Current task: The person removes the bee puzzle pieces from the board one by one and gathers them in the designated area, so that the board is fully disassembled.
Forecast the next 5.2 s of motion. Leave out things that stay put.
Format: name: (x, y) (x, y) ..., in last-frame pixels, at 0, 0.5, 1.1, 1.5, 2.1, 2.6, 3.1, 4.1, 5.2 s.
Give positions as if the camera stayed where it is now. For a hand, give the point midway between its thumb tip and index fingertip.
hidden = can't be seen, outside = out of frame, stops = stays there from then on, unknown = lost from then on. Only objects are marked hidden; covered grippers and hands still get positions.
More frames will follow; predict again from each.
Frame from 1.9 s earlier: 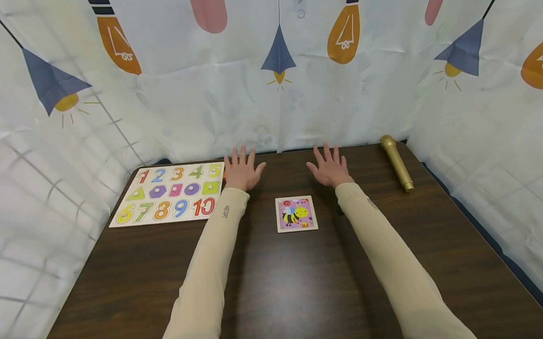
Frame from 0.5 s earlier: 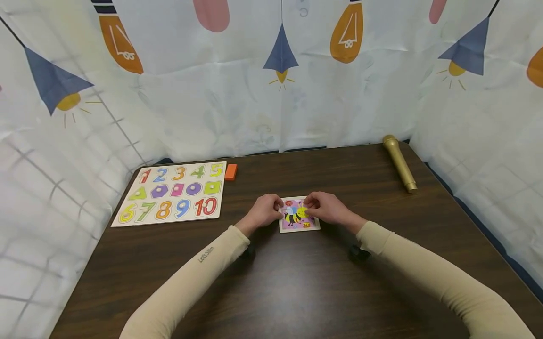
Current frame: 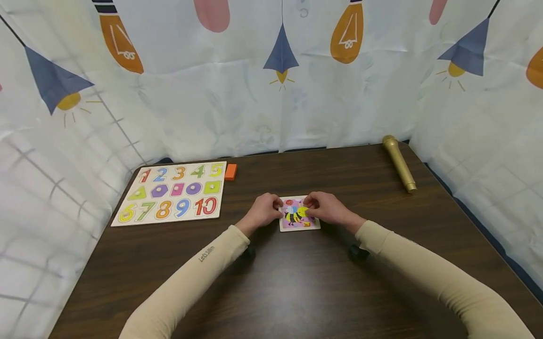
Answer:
right hand: (298, 211) (293, 209) (278, 203) (274, 206) stops

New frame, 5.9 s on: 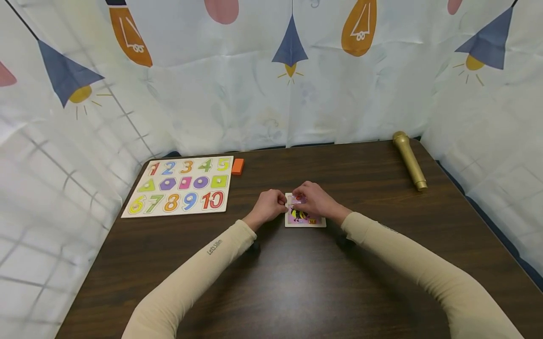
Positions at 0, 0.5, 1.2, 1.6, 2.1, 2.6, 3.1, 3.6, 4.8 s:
pink corner jigsaw piece with red patch: (294, 201) (297, 202) (300, 200) (314, 185) (334, 173) stops
right hand: (285, 203) (286, 204) (290, 202) (306, 188) (328, 174) (330, 174) (330, 174) (330, 174) (320, 179)

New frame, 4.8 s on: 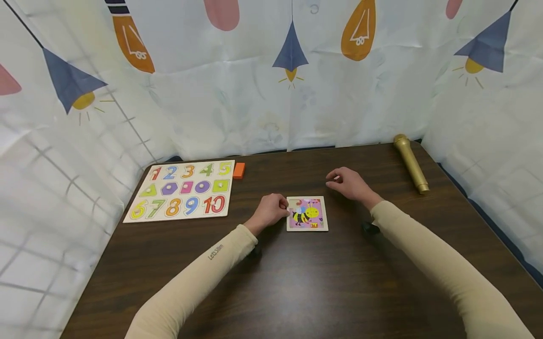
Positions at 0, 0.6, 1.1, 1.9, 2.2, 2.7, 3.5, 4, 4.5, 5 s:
right hand: (321, 182) (299, 204) (293, 207) (291, 207) (291, 208) (291, 208) (292, 206) stops

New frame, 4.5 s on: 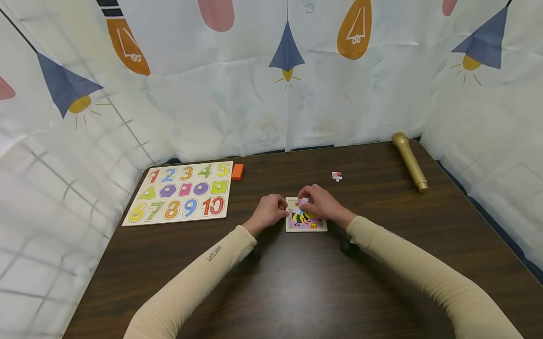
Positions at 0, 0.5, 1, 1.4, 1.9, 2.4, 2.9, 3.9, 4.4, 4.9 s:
left hand: (280, 212) (280, 212) (280, 212) (280, 213) (281, 213) (282, 214) (292, 220) stops

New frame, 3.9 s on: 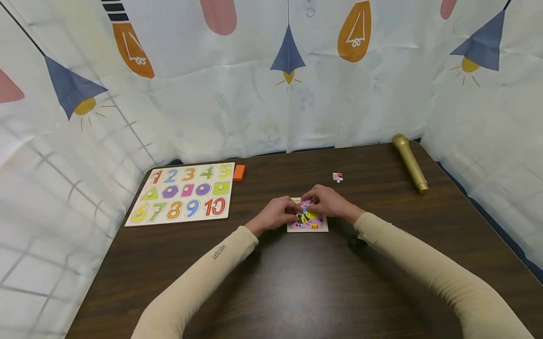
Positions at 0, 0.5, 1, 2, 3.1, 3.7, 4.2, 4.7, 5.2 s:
pink edge jigsaw piece with red tab: (305, 203) (307, 203) (306, 202) (338, 176) (353, 176) stops
right hand: (297, 206) (298, 205) (299, 205) (333, 176) (350, 175) (349, 176) (348, 174) (314, 201) (310, 206)

